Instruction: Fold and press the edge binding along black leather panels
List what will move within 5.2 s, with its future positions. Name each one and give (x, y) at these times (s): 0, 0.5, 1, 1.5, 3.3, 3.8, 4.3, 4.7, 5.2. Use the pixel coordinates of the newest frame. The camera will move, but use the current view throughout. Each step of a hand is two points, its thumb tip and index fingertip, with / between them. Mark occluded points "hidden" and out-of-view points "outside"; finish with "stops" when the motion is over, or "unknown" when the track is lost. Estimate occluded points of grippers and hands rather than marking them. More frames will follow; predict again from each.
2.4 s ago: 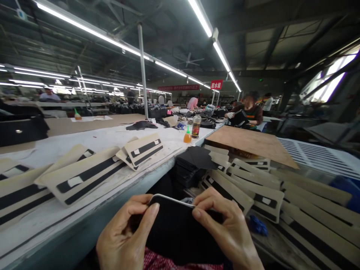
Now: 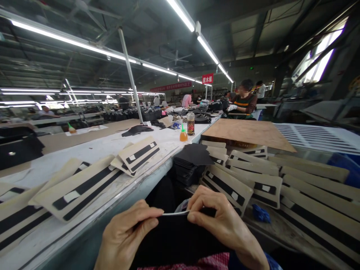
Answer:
black leather panel with beige backing: (177, 240) (185, 227) (187, 227) (182, 223) (180, 249) (181, 246) (179, 241) (173, 241) (174, 237)
left hand: (156, 215)/(164, 213) (151, 211)/(168, 204) unknown
right hand: (184, 210)/(193, 224) (184, 208)/(191, 222) (176, 219)/(180, 221) (189, 216)/(178, 200) (184, 215)/(197, 215) (183, 208)/(195, 208) (187, 203)/(201, 206) (191, 199)/(204, 205) (190, 199)/(201, 204)

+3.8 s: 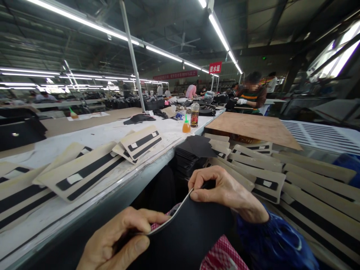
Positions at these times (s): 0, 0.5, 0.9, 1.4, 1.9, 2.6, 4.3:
black leather panel with beige backing: (183, 234) (182, 229) (176, 229) (177, 225) (179, 218) (185, 224) (179, 219)
right hand: (186, 197)/(198, 199) (192, 194)/(206, 197) (195, 190)/(208, 196) (195, 189)/(206, 195) (189, 196)/(201, 204) (187, 199)/(200, 198) (216, 162)/(203, 172)

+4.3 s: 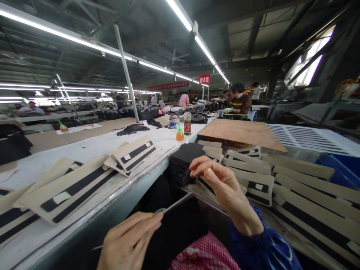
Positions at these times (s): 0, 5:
black leather panel with beige backing: (172, 231) (184, 238)
left hand: (155, 224)/(167, 223) (165, 223)/(174, 223)
right hand: (203, 171)/(193, 181) (192, 198)/(178, 208)

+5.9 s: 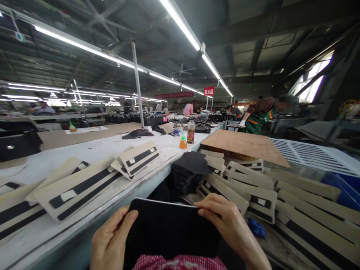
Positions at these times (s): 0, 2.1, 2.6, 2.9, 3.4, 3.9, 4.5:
black leather panel: (191, 161) (192, 161) (185, 162) (183, 161) (152, 225) (164, 210) (164, 229)
beige panel with black strips: (139, 157) (139, 157) (139, 157) (139, 157) (139, 157) (139, 156) (146, 179)
right hand: (197, 208)/(192, 210) (205, 158)/(207, 156) (186, 169)/(188, 164) (173, 170)/(173, 168) (168, 205)/(167, 200) (186, 200)/(186, 206) (183, 206)/(185, 214)

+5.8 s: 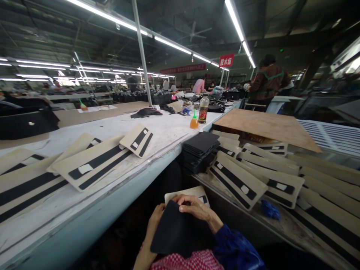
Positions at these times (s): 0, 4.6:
black leather panel: (177, 231) (154, 240)
beige panel with black strips: (188, 198) (162, 206)
left hand: (170, 208)/(169, 208) (131, 211)/(135, 201)
right hand: (177, 209)/(178, 209) (184, 212)/(191, 226)

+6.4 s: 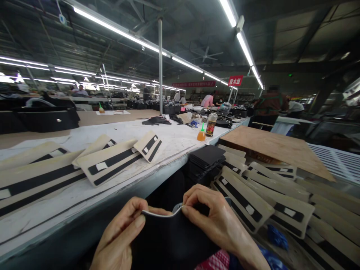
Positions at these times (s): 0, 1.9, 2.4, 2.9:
black leather panel: (172, 240) (185, 223) (185, 222) (187, 226)
beige panel with black strips: (169, 215) (186, 184) (191, 192) (193, 194)
left hand: (149, 211)/(145, 209) (160, 209)/(164, 210) unknown
right hand: (184, 206)/(190, 217) (207, 190)/(212, 197) (213, 184)/(215, 191) (213, 184)/(216, 191)

